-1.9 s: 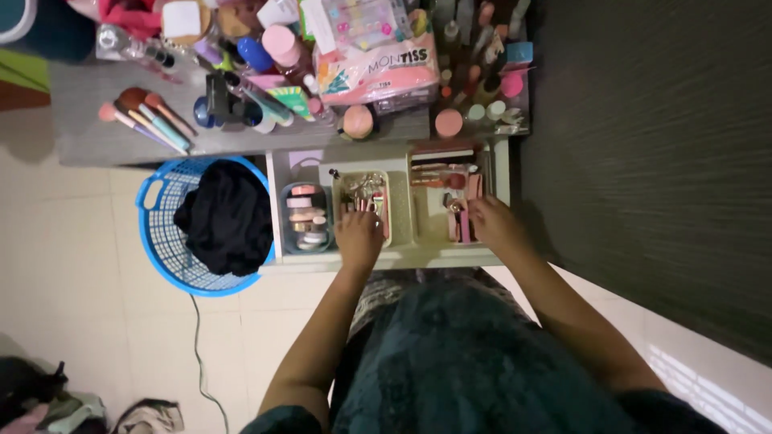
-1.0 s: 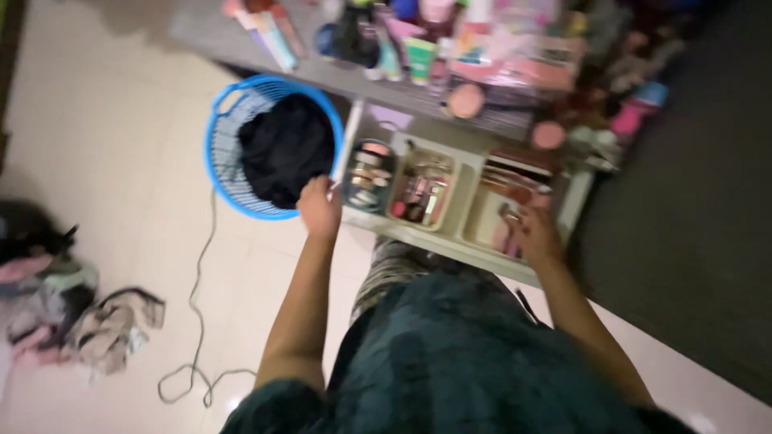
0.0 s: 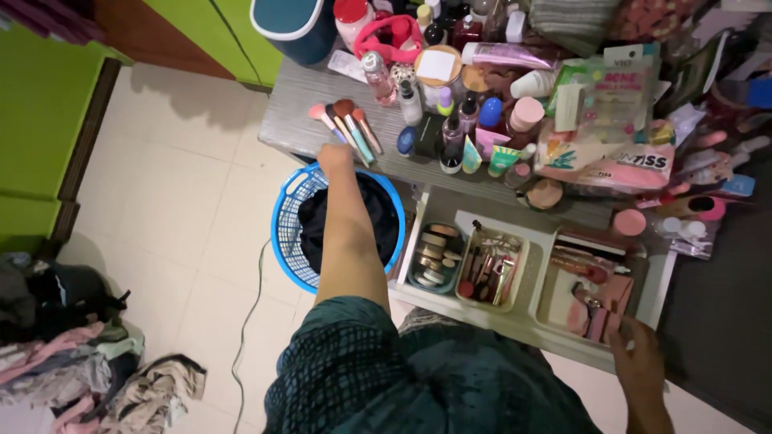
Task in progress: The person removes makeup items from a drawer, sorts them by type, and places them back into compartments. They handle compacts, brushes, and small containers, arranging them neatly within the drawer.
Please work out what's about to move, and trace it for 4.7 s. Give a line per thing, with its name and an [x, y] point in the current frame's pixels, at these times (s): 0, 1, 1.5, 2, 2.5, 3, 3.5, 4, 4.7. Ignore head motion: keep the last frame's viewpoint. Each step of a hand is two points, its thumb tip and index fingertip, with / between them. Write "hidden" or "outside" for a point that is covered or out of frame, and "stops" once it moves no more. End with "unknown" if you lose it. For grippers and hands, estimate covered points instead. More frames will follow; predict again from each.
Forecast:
lavender makeup brush with pink bristles: [332, 128] [497, 191] [572, 308] [566, 284] [565, 281] [606, 327] [607, 325] [579, 268] [584, 265]
clear peach eyeshadow palette: [578, 265] [578, 265] [578, 265] [578, 265] [578, 265] [571, 259] [574, 255] [484, 242] [482, 250]
left hand: [346, 148]/[336, 151] [498, 236]/[497, 228] [538, 320]/[540, 313] [479, 310]/[471, 302] [480, 295]/[474, 286] [559, 269]/[572, 255] [574, 259]/[571, 253] [490, 251]/[487, 239] [483, 256]/[484, 245]
right hand: [612, 334]/[623, 321] [605, 307]/[602, 295] [554, 306]/[559, 314] [555, 293]/[561, 290] [553, 288]/[560, 289] [576, 317]/[579, 318] [572, 316]/[577, 320] [563, 284]/[565, 291] [555, 283]/[562, 286]

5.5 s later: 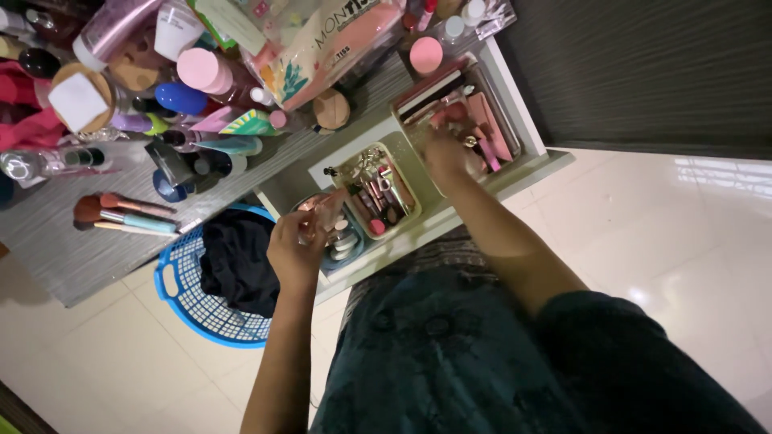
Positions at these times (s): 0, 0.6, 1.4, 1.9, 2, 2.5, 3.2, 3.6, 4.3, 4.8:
clear peach eyeshadow palette: [324, 213] [326, 216] [408, 189] [442, 181] [451, 184] [506, 188] [503, 173] [500, 173] [535, 170] [538, 167]
small clear square eyeshadow compact: hidden hidden [470, 143] [454, 164] [459, 172] [520, 174] [517, 161] [519, 158] [538, 155] [543, 154]
small round red blush pot: [456, 112] [456, 112] [456, 112] [456, 112] [456, 112] [456, 112] [391, 73] [383, 72] stops
left hand: [318, 226]/[310, 216] [315, 229]/[311, 223] [393, 187]/[386, 178] [425, 172]/[428, 163] [437, 178]/[439, 166] [452, 118]/[454, 108] [393, 81]/[384, 64] [447, 122]/[428, 107] [440, 117]/[436, 108] [461, 109]/[459, 116]
right hand: [430, 145]/[432, 132] [406, 127]/[408, 121] [477, 147]/[482, 131] [463, 170]/[462, 153] [467, 177]/[467, 157] [528, 175]/[526, 159] [526, 161]/[530, 146] [522, 160]/[522, 149] [544, 161]/[543, 155] [548, 159]/[544, 149]

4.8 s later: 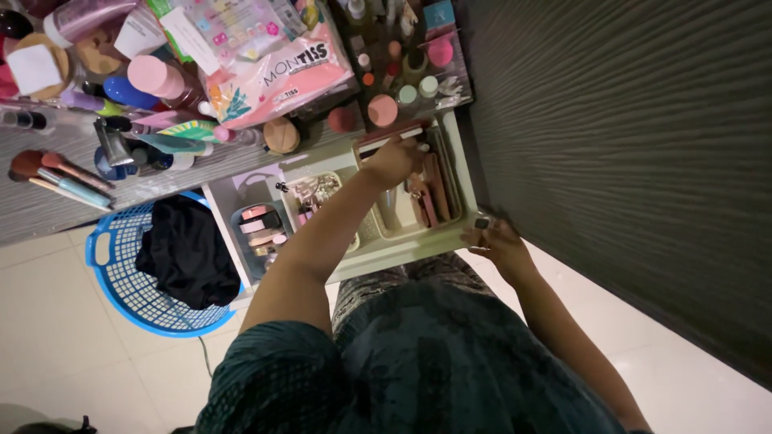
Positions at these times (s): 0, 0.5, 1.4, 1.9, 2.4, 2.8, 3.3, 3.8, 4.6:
lavender makeup brush with pink bristles: [392, 197] [392, 197] [395, 176] [388, 175] [393, 174] [394, 172] [392, 179] [392, 179] [386, 180]
clear peach eyeshadow palette: [478, 234] [474, 240] [455, 225] [438, 187] [431, 176] hidden hidden hidden hidden
small clear square eyeshadow compact: [481, 224] [479, 229] [457, 217] [440, 177] hidden hidden hidden hidden hidden
left hand: [418, 166]/[416, 172] [424, 163]/[424, 165] [418, 165]/[419, 173] [407, 165]/[407, 170] [410, 171]/[408, 171] [417, 161]/[415, 165] [394, 179]/[388, 183] [401, 185]/[393, 190] [391, 196]/[387, 198]
right hand: [484, 230]/[484, 220] [480, 234]/[483, 226] [459, 222]/[466, 213] [441, 184]/[449, 175] [452, 194]/[452, 178] [458, 225]/[459, 213] [465, 226]/[461, 217] stops

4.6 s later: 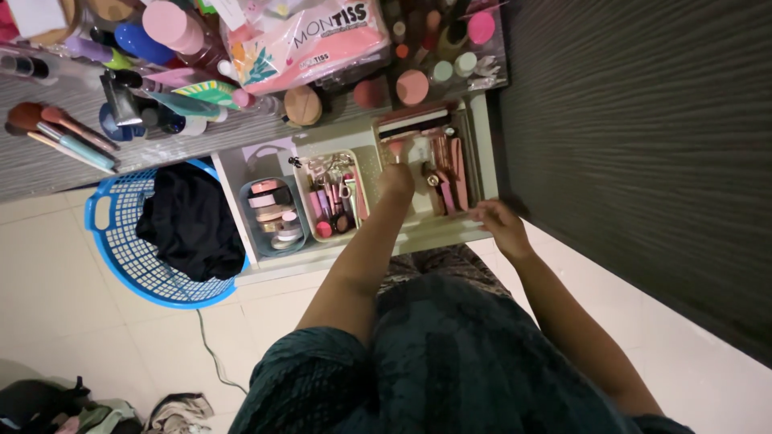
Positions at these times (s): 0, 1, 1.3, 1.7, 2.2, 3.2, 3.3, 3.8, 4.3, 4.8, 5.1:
lavender makeup brush with pink bristles: [398, 162] [407, 155] [412, 161] [419, 158] stops
cream makeup brush with black bristles: [57, 147] [57, 147] [57, 147] [57, 147] [57, 147] [80, 171] [104, 174] [412, 181] [399, 166] [404, 156] [409, 158]
left hand: [402, 178]/[398, 180] [417, 172]/[407, 179] [419, 181]/[415, 193] [394, 173]/[394, 174] [129, 184]/[138, 186] [126, 197]/[132, 194] [157, 204]/[154, 200] [404, 233]/[403, 223] [342, 258]/[341, 250] [320, 262]/[320, 253] [238, 216]/[233, 213]
right hand: [481, 212]/[479, 204] [480, 209]/[478, 199] [478, 211]/[478, 202] [478, 197]/[478, 189] [452, 203]/[452, 196] [451, 212]/[447, 198] [445, 198]/[448, 191] [405, 199]/[413, 204] [402, 187]/[409, 191] [407, 168]/[414, 168] [395, 171]/[416, 171]

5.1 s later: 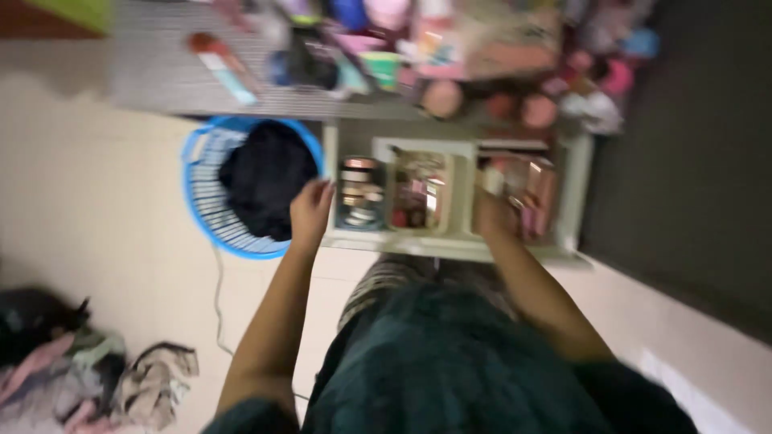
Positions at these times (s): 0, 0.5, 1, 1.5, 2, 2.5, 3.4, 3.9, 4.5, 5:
cream makeup brush with black bristles: [490, 181] [475, 200] stops
teal powder brush with brown bristles: [223, 72] [212, 83] [224, 108] [469, 210] [486, 192] [483, 203] stops
slim rose-pink makeup brush: [236, 65] [236, 65] [236, 65] [236, 65] [236, 65] [236, 65] [222, 97] [204, 96] [471, 235] [484, 209]
left hand: [332, 189]/[327, 184] [242, 96]/[226, 103] [262, 140]/[250, 134] [451, 243]/[448, 226] [378, 241]/[375, 230] [275, 153]/[274, 154] [244, 108]/[237, 119] [227, 120]/[228, 123] [452, 258]/[449, 242] [376, 260]/[369, 254]
right hand: [478, 188]/[494, 194] [486, 225]/[490, 217] [464, 222]/[465, 213] [464, 224]/[474, 215] [484, 214]/[492, 212] [488, 222]/[496, 223] [493, 243]/[502, 241] [489, 235]/[495, 240] [468, 241]/[469, 243] [467, 230]/[473, 231]

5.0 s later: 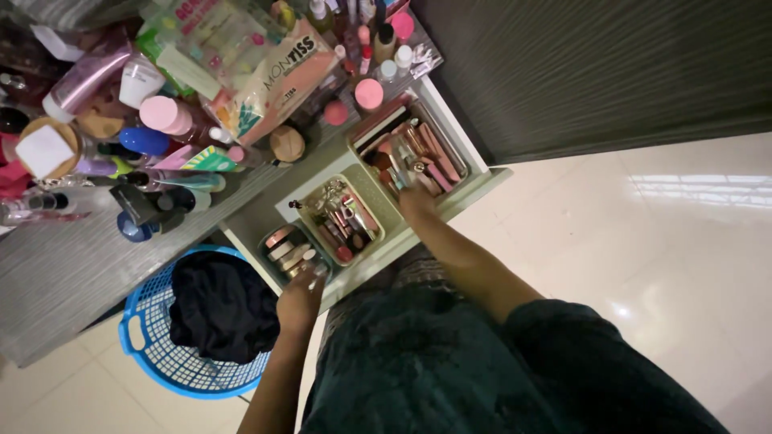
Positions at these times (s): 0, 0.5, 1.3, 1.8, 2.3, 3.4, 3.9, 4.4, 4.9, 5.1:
small round red blush pot: [335, 113] [335, 113] [335, 113] [335, 113] [335, 113] [343, 88] [388, 171] hidden hidden hidden
left hand: [323, 280]/[316, 279] [324, 267]/[316, 260] [391, 217]/[390, 208] [417, 222]/[413, 226] [409, 231]/[401, 226] [348, 102]/[335, 80] [395, 178]/[382, 167] [326, 194]/[317, 190] [320, 193]/[305, 183] [318, 190]/[304, 183]
right hand: [403, 198]/[410, 195] [404, 194]/[407, 195] [466, 183]/[463, 180] [474, 186]/[469, 183] [475, 180]/[469, 178] [482, 189]/[478, 184] stops

